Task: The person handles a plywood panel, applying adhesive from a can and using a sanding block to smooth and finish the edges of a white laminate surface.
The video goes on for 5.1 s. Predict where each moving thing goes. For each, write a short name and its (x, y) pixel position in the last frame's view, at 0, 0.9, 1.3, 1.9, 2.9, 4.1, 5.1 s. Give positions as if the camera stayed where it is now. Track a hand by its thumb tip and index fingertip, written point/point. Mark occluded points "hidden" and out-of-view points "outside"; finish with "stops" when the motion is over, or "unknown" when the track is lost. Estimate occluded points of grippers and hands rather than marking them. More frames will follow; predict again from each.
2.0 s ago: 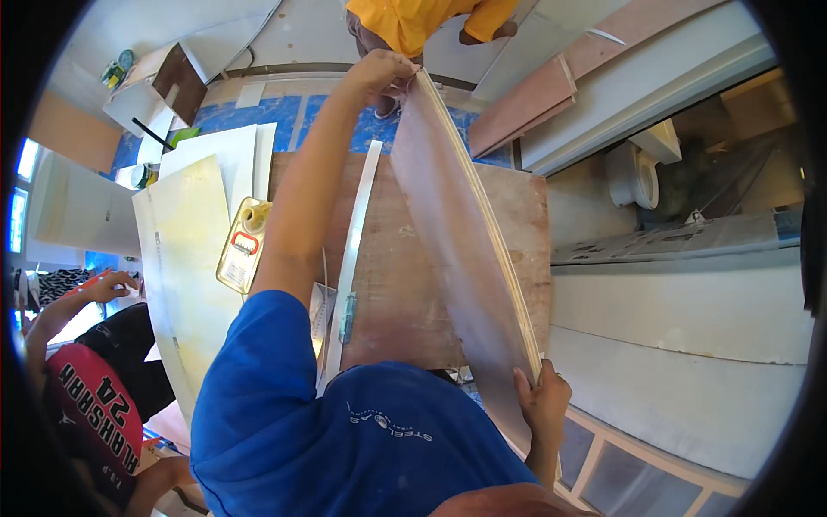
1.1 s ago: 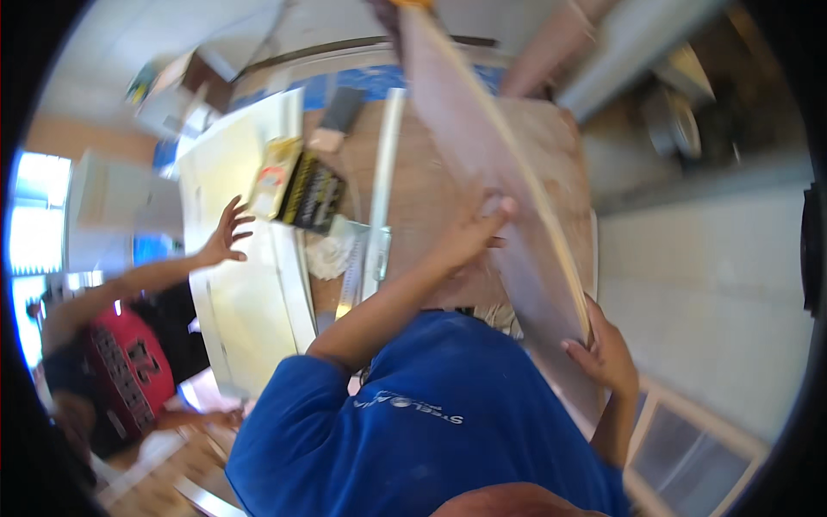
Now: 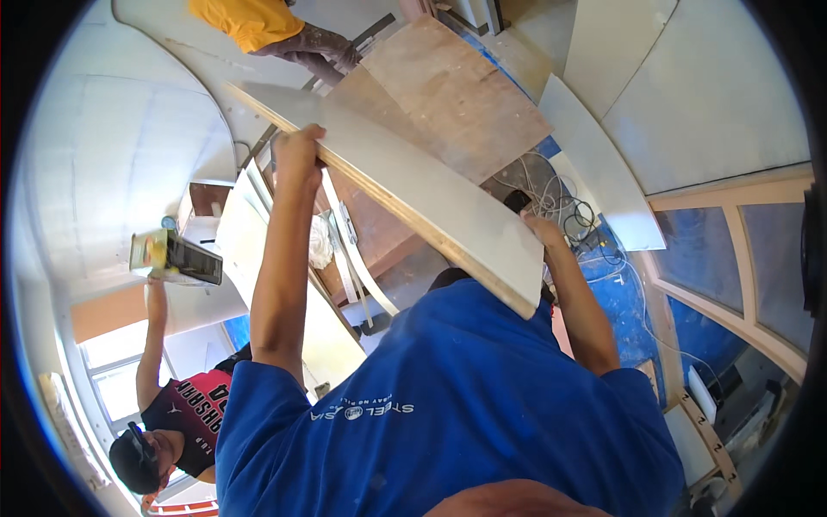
white laminated plywood panel: (413, 187) (430, 149) (431, 150) (395, 162) stops
left hand: (318, 123)/(314, 117) (361, 168)/(362, 159) (361, 171)/(356, 171) (396, 175)/(373, 159) (387, 181)/(365, 165) (415, 116)/(390, 119) (397, 160)/(390, 186)
right hand: (522, 208)/(520, 215) (522, 211)/(534, 198) (522, 213)/(531, 201) (534, 325)/(536, 325) (611, 335)/(613, 332) (599, 109)/(596, 110) (448, 17)/(448, 22)

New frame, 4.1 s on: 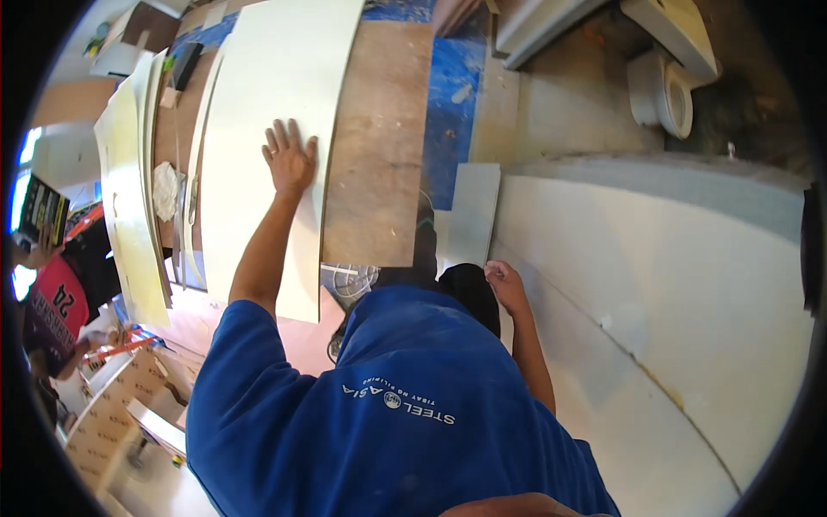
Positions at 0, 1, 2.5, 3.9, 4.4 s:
small wooden hand plane: hidden hidden (344, 75) (361, 12) (390, 22)
left hand: (312, 139)/(288, 121) (266, 171)/(244, 194) (250, 74)/(233, 89) (377, 18)/(350, 35) (370, 32)/(382, 29)
right hand: (487, 271)/(487, 265) (458, 53)/(452, 56) (354, 86)/(344, 82) outside/(345, 15) outside/(356, 11)

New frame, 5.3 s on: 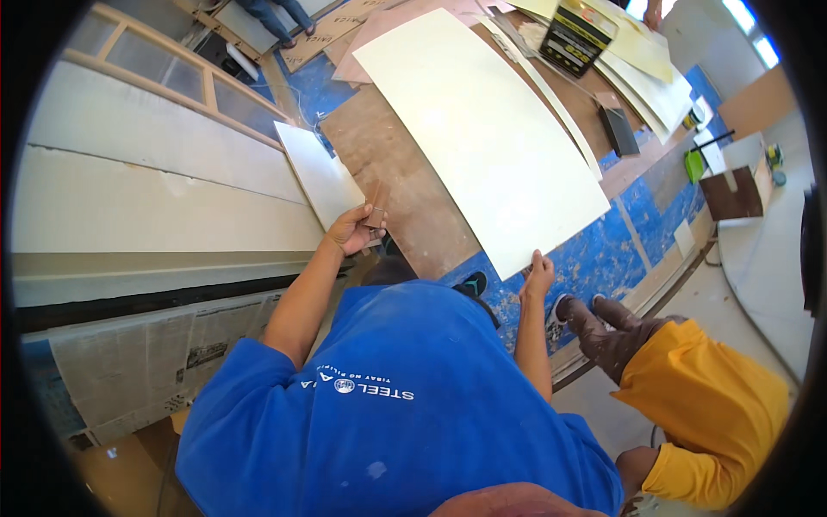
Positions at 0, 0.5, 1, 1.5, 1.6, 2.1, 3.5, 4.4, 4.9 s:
white laminated plywood panel: (481, 136) (467, 113) stops
small wooden hand plane: (373, 213) (316, 144) (304, 175) (299, 182) (295, 177) (307, 126) (304, 49) (476, 9) (529, 36)
left hand: (368, 206)/(380, 208) (316, 150)/(328, 149) (306, 182)/(316, 182) (305, 187)/(312, 191) (300, 179)/(307, 184) (309, 130)/(315, 135) (306, 53)/(313, 60) (469, 22)/(478, 23) (524, 46)/(533, 40)
right hand: (536, 252)/(538, 254) (499, 201)/(528, 193) (314, 99)/(319, 88) (418, 146)/(431, 121) (418, 145)/(429, 121) (414, 137)/(432, 119) (426, 104)/(449, 101) (437, 107)/(455, 114) (372, 90)/(368, 108)

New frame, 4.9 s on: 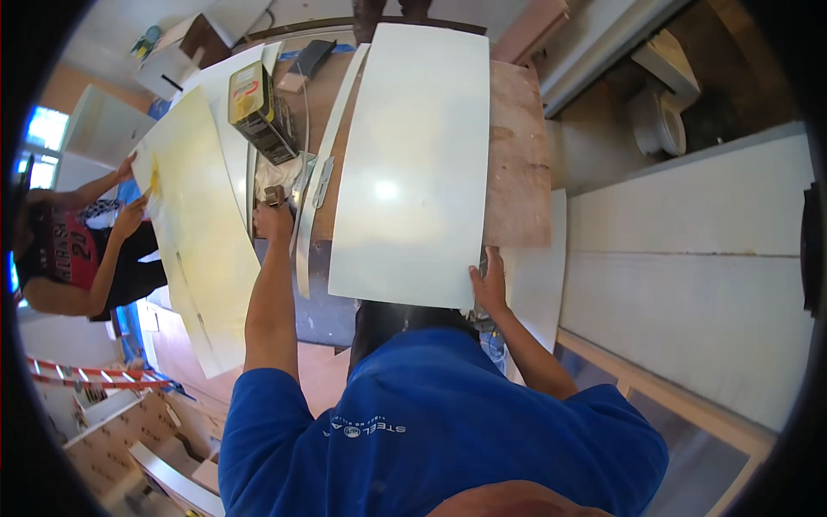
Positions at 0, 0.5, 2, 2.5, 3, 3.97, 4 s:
white laminated plywood panel: (416, 162) (419, 166) (506, 177) (514, 171) (517, 175) (516, 143) (508, 138)
left hand: (286, 202)/(268, 205) (346, 243)/(328, 225) (525, 262)/(492, 262) (544, 266)/(511, 264) (558, 279)/(529, 270) (571, 286)/(549, 271) (571, 285)/(550, 270)
right hand: (473, 264)/(489, 247) (479, 268)/(489, 259) (543, 188)/(527, 178) (537, 69)/(522, 71) (545, 34)/(536, 42) (533, 4)/(534, 13) (529, 13)/(534, 22)

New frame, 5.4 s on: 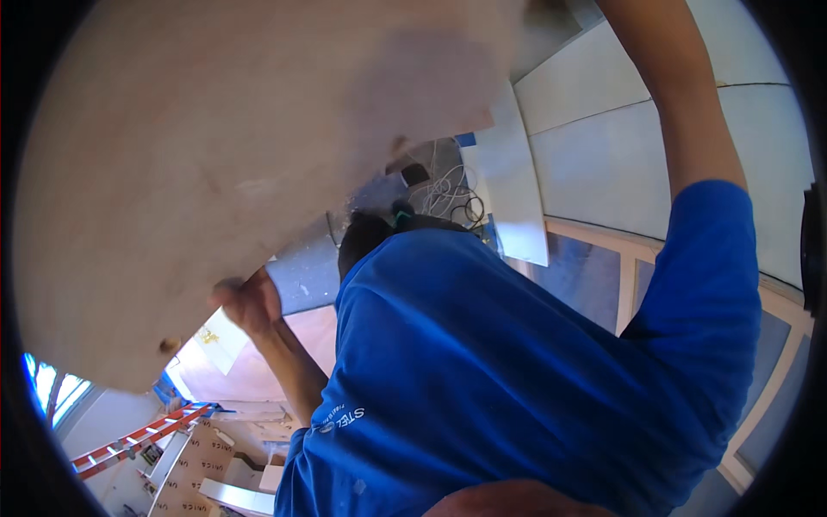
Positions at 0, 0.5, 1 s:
white laminated plywood panel: (233, 129) (109, 268) (161, 198)
left hand: (210, 306)/(208, 253) (174, 382)/(144, 336) (240, 261)/(238, 205)

